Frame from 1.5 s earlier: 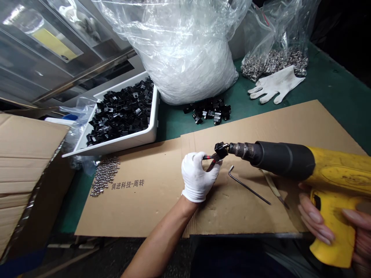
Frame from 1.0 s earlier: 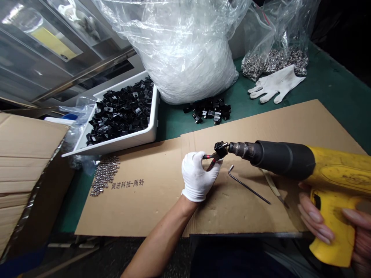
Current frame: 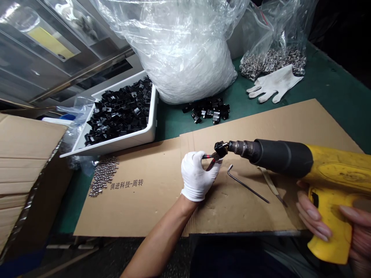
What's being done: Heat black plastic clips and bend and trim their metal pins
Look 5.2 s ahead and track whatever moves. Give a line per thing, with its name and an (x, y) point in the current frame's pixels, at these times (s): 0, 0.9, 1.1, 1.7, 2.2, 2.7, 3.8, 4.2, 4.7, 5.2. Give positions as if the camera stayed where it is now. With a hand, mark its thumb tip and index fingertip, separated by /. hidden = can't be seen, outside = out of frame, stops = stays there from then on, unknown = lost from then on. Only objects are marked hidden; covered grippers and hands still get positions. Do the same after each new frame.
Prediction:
yellow heat gun: (326, 170) (327, 169) (325, 170) (344, 175) (352, 120) (339, 129) stops
red and black handled pliers: (212, 159) (212, 159) (211, 160) (192, 156) (190, 149) (194, 148) (222, 232) stops
black plastic clip: (221, 149) (222, 149) (221, 149) (188, 142) (188, 133) (195, 132) (224, 216) stops
L-shaped hex key: (245, 185) (245, 185) (245, 185) (245, 185) (245, 185) (245, 185) (230, 202) (229, 205) (230, 211) (231, 215)
small metal pin: (225, 144) (226, 144) (226, 144) hidden hidden hidden (226, 211) (229, 214) (228, 214) (227, 216)
left hand: (217, 160)/(206, 156) (217, 160)/(206, 155) (217, 160)/(206, 155) (200, 155)/(195, 149) (193, 152)/(202, 153) (195, 152)/(205, 156) (220, 235)/(232, 252) (222, 236)/(233, 253) (221, 236)/(233, 257) (219, 237)/(233, 261)
right hand: (336, 205)/(302, 195) (339, 209)/(300, 186) (337, 203)/(294, 187) outside/(320, 201) (359, 140)/outside (289, 187)/(288, 171) (242, 212)/(230, 200) (244, 215)/(230, 201) (241, 218)/(227, 206) (241, 225)/(227, 210)

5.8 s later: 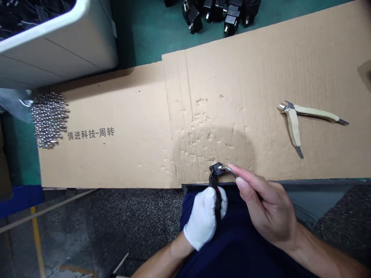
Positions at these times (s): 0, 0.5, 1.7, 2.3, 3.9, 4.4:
red and black handled pliers: (214, 184) (216, 184) (212, 187) (213, 188) outside (188, 156)
L-shaped hex key: (232, 172) (231, 173) (241, 167) (247, 161) (240, 154) (246, 150)
small metal pin: (220, 167) (222, 166) (224, 167) (235, 170) hidden (225, 158)
left hand: (212, 187)/(226, 210) (214, 187)/(229, 211) (216, 189)/(216, 201) (217, 189)/(216, 197) outside (187, 170)/(177, 162)
right hand: (242, 184)/(231, 166) (239, 188)/(232, 168) (249, 174)/(234, 162) (255, 160)/(238, 157) (245, 155)/(228, 155) (251, 159)/(240, 149)

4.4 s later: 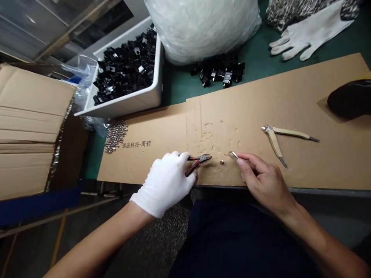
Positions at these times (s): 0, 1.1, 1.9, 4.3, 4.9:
yellow heat gun: (351, 99) (351, 99) (351, 99) hidden (356, 139)
red and black handled pliers: (197, 161) (206, 167) (212, 167) hidden (216, 119)
L-shaped hex key: (236, 156) (245, 158) (248, 158) hidden (236, 143)
small metal pin: (222, 162) (226, 161) (230, 162) hidden (224, 103)
left hand: (196, 170)/(189, 164) (210, 177)/(190, 172) (219, 173)/(201, 182) unknown
right hand: (239, 162)/(235, 157) (246, 163)/(239, 157) (247, 164)/(241, 158) unknown

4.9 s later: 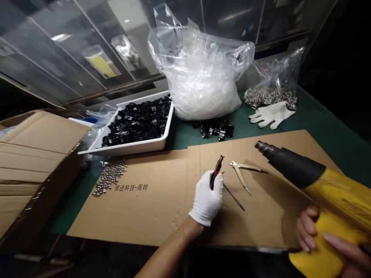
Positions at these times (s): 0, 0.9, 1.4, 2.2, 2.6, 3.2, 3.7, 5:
yellow heat gun: (330, 197) (319, 203) (317, 203) (318, 201) (318, 201) (319, 201) (320, 201) (368, 174)
red and black handled pliers: (216, 171) (219, 173) (219, 174) (219, 174) (220, 174) (220, 174) (221, 174) (225, 241)
small metal pin: (223, 157) (227, 158) (227, 158) (228, 159) (228, 158) (228, 158) (229, 158) (226, 222)
left hand: (219, 175)/(219, 182) (223, 177)/(220, 176) (224, 177)/(220, 177) (225, 177)/(220, 177) (225, 178)/(220, 177) (225, 177)/(221, 177) (225, 177)/(221, 177) (228, 246)/(236, 273)
right hand: (323, 227)/(302, 218) (322, 241)/(302, 226) stops

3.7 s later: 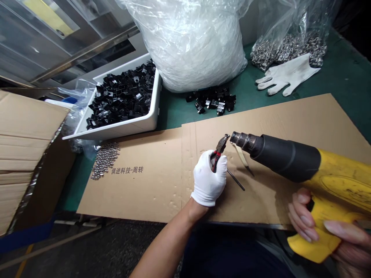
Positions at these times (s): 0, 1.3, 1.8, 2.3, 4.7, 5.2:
yellow heat gun: (329, 178) outside stops
red and black handled pliers: (217, 154) (221, 218) (227, 216) (228, 219) (221, 220) (224, 221)
cream-handled cutters: (242, 156) (242, 156) (235, 155) (220, 206) (211, 202) (209, 202)
small metal pin: (227, 135) (223, 200) (228, 199) (230, 200) (221, 199) (222, 199)
left hand: (222, 157)/(218, 157) (224, 225)/(232, 244) (227, 229)/(238, 242) (230, 235)/(234, 232) (217, 216)/(233, 246) (219, 218)/(235, 244)

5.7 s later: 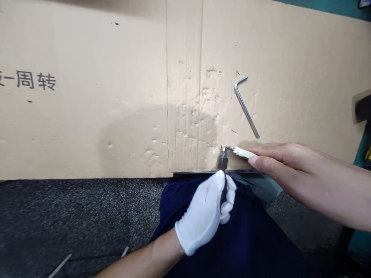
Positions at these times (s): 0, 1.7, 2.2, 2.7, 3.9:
right hand: (251, 162)/(258, 176) (247, 164)/(254, 179) (241, 160)/(249, 174) (242, 159)/(251, 173) (244, 161)/(255, 175)

